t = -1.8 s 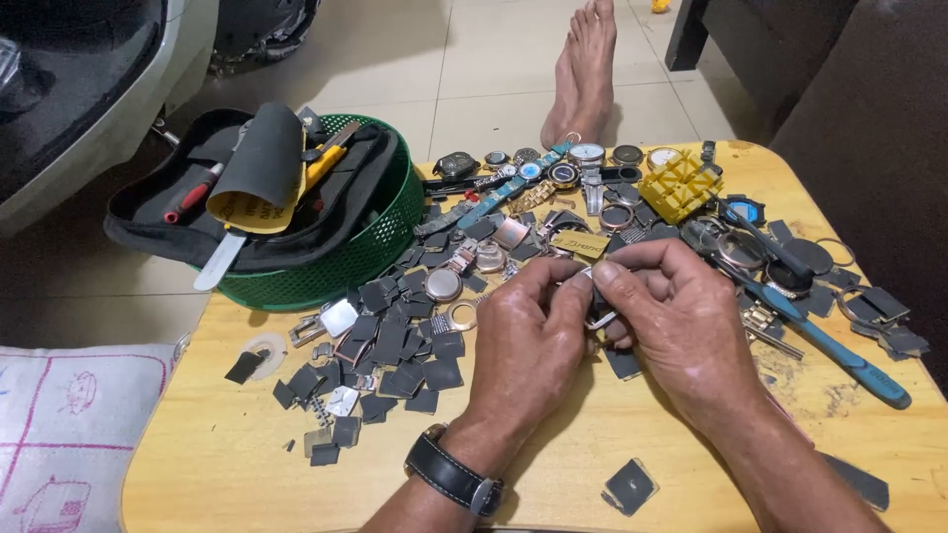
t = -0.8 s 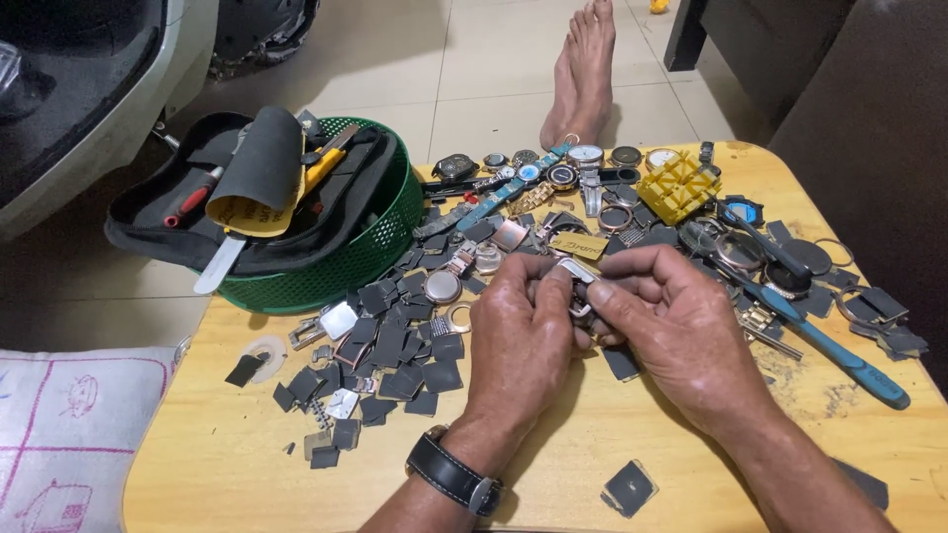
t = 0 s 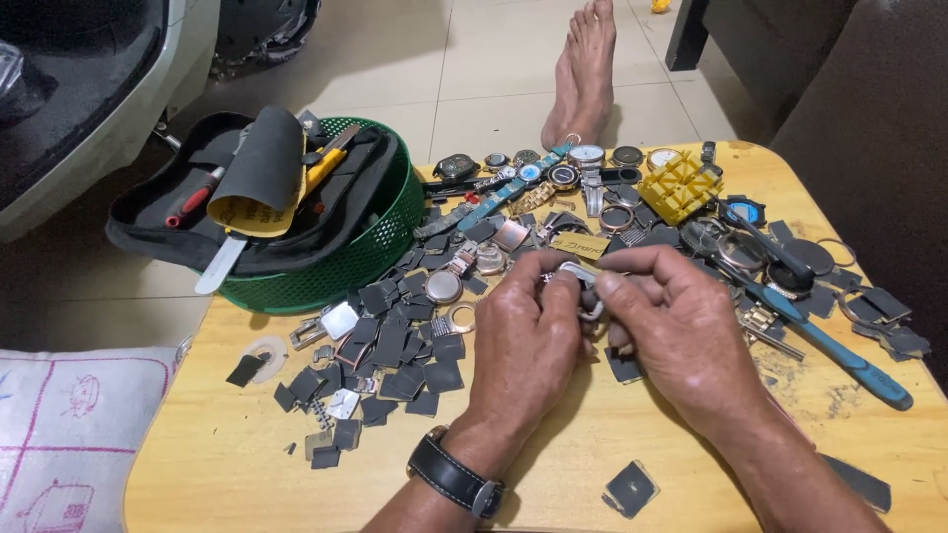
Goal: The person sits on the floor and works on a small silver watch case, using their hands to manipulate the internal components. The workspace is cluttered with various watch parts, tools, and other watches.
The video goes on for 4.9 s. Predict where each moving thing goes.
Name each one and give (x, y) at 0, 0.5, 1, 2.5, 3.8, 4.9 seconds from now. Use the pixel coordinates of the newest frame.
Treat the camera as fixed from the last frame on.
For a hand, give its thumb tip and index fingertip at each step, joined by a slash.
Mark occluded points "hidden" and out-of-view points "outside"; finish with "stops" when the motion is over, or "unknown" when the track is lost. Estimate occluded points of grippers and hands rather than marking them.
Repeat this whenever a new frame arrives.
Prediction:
small silver watch case: (584, 290) (586, 284) (590, 293) (591, 297) (597, 295) (611, 299)
left hand: (567, 280)/(580, 266) (581, 287)/(574, 276) (584, 289)/(595, 271) (582, 291)/(592, 280) (596, 287)/(590, 298) (590, 289)/(599, 303)
right hand: (607, 294)/(601, 270) (614, 280)/(619, 259) (610, 283)/(620, 253) (613, 296)/(623, 259) (619, 276)/(625, 254) (635, 269)/(630, 244)

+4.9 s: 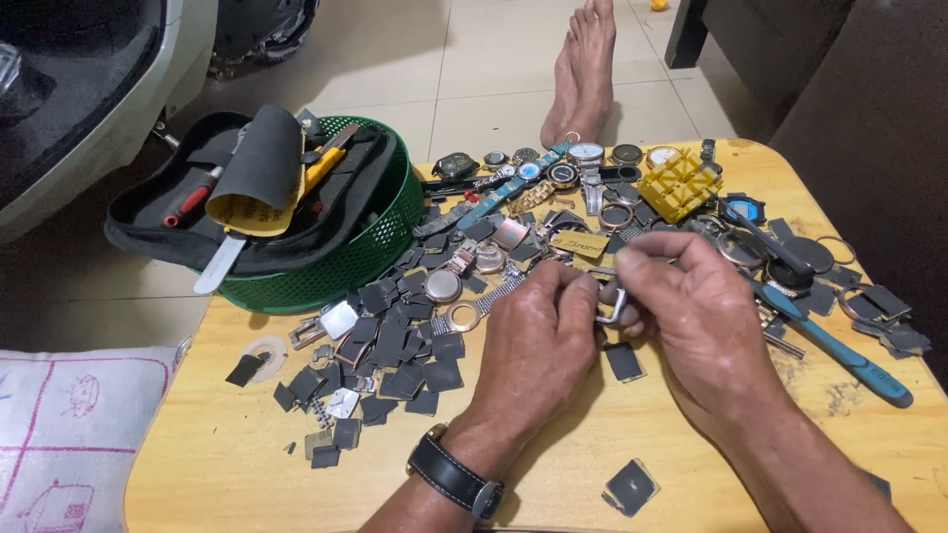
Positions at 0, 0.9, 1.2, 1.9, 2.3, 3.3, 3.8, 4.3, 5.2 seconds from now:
small silver watch case: (609, 298) (611, 301) (614, 305) (622, 309) (609, 297) (612, 300) (618, 308) (624, 312) (600, 299)
left hand: (588, 288)/(597, 302) (597, 290)/(616, 278) (599, 293)/(624, 283) (598, 299)/(589, 250) (590, 296)/(594, 279) (590, 292)/(605, 272) (598, 292)/(616, 276) (599, 295)/(587, 258) (581, 288)/(592, 271)
right hand: (633, 267)/(628, 243) (630, 270)/(619, 255) (631, 276)/(618, 252) (626, 267)/(617, 261) (636, 268)/(618, 249) (640, 262)/(621, 256) (632, 270)/(614, 257) (628, 267)/(611, 262) (625, 275)/(618, 263)

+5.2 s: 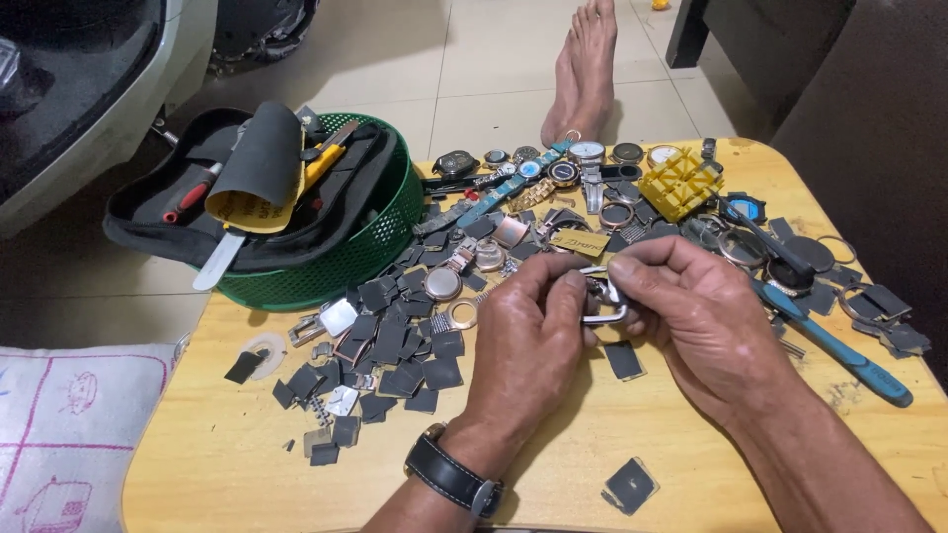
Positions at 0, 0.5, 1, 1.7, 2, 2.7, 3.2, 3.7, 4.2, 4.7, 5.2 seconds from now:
left hand: (583, 286)/(594, 268) (581, 282)/(595, 272) (575, 279)/(591, 268) (590, 284)/(597, 282) (589, 287)/(594, 286) (590, 288)/(599, 287) (585, 285)/(597, 284) (581, 283)/(589, 282) (583, 284)/(594, 283) stops
right hand: (627, 272)/(619, 261) (620, 281)/(615, 264) (614, 285)/(611, 254) (621, 272)/(616, 256) (618, 273)/(612, 258) (622, 267)/(618, 251) (623, 264)/(622, 246) (616, 278)/(608, 260) (614, 282)/(614, 255) (606, 293)/(600, 273) (617, 277)/(607, 268)

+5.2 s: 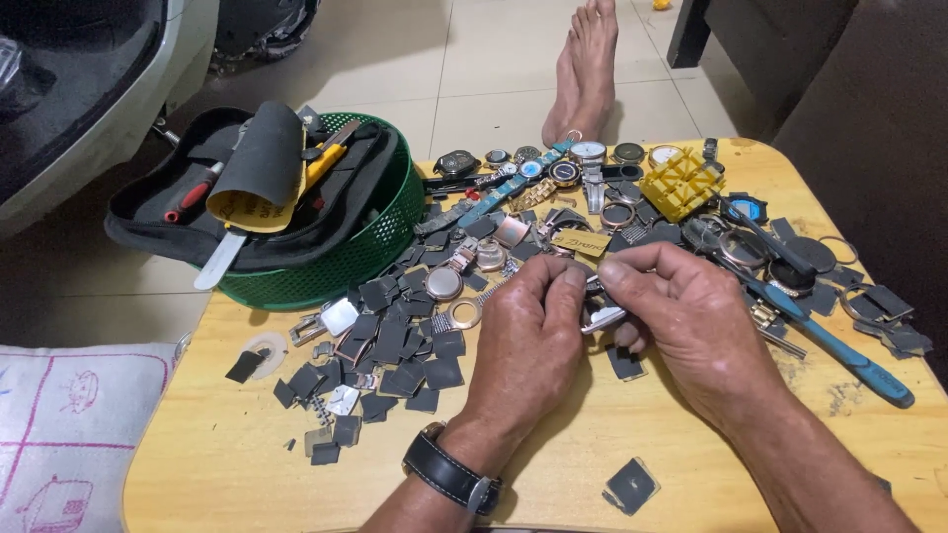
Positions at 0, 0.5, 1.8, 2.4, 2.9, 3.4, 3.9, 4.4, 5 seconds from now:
small silver watch case: (601, 308) (610, 297) (612, 313) (602, 311) (602, 283) (595, 295) stops
left hand: (579, 278)/(594, 289) (585, 284)/(586, 266) (588, 288)/(594, 288) (581, 287)/(591, 283) (591, 282)/(583, 269) (569, 280)/(585, 281) (578, 280)/(585, 263) (579, 280)/(594, 267) (575, 280)/(590, 269)
right hand: (617, 277)/(607, 268) (632, 269)/(627, 250) (619, 276)/(612, 263) (620, 288)/(607, 261) (636, 264)/(628, 241) (616, 294)/(609, 265) (619, 294)/(615, 250) (611, 291)/(612, 252) (621, 286)/(609, 265)

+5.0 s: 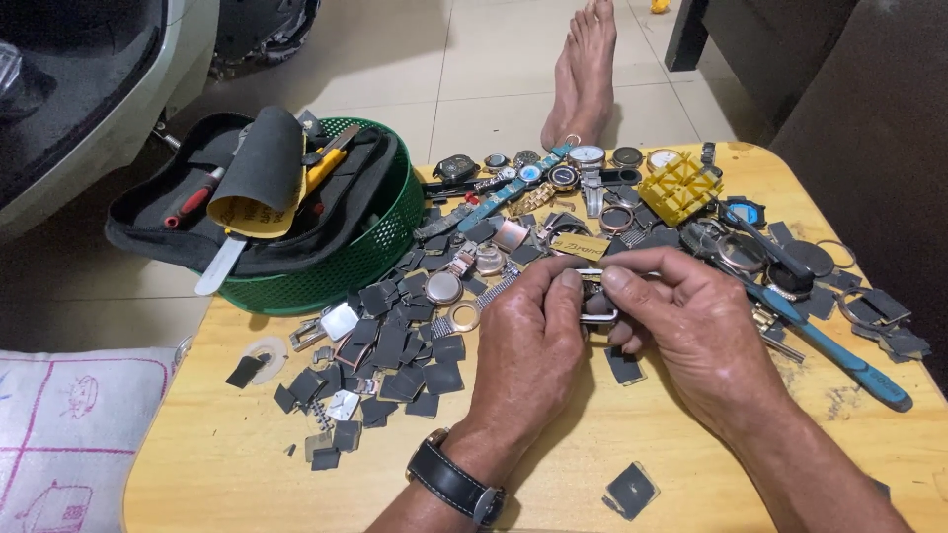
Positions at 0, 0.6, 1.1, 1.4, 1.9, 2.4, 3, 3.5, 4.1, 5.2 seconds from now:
small silver watch case: (595, 296) (600, 298) (603, 299) (608, 302) (602, 299) (599, 301) (614, 312) (611, 304) (609, 301) (589, 285)
left hand: (574, 282)/(589, 271) (577, 283)/(596, 271) (582, 284)/(603, 274) (586, 285)/(607, 272) (580, 284)/(596, 272) (578, 282)/(594, 270) (588, 289)/(606, 283) (593, 295)/(600, 266) (582, 292)/(596, 266) (573, 280)/(574, 256)
right hand: (620, 288)/(608, 267) (624, 284)/(613, 262) (630, 279)/(613, 267) (632, 270)/(616, 258) (627, 277)/(618, 261) (616, 296)/(607, 266) (626, 269)/(622, 254) (629, 278)/(624, 248) (627, 274)/(625, 245) (607, 299)/(612, 255)

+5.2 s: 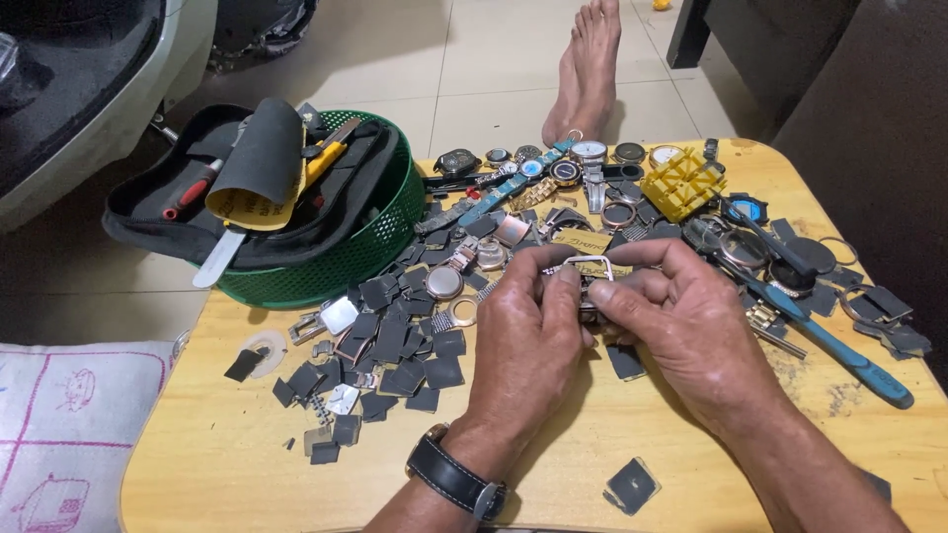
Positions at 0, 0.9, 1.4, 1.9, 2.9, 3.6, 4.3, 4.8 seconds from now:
small silver watch case: (590, 283) (606, 303) (607, 297) (592, 295) (602, 305) (610, 299) (617, 323) (605, 316)
left hand: (574, 279)/(575, 255) (580, 287)/(601, 271) (588, 283)/(596, 282) (575, 278)/(588, 282) (580, 282)/(590, 274) (589, 275)/(587, 269) (593, 293)/(611, 313) (583, 287)/(590, 271)
right hand: (608, 298)/(612, 253) (625, 277)/(639, 246) (632, 276)/(632, 250) (613, 294)/(617, 255) (613, 285)/(609, 261) (629, 270)/(626, 252) (618, 278)/(613, 255) (618, 286)/(612, 254)

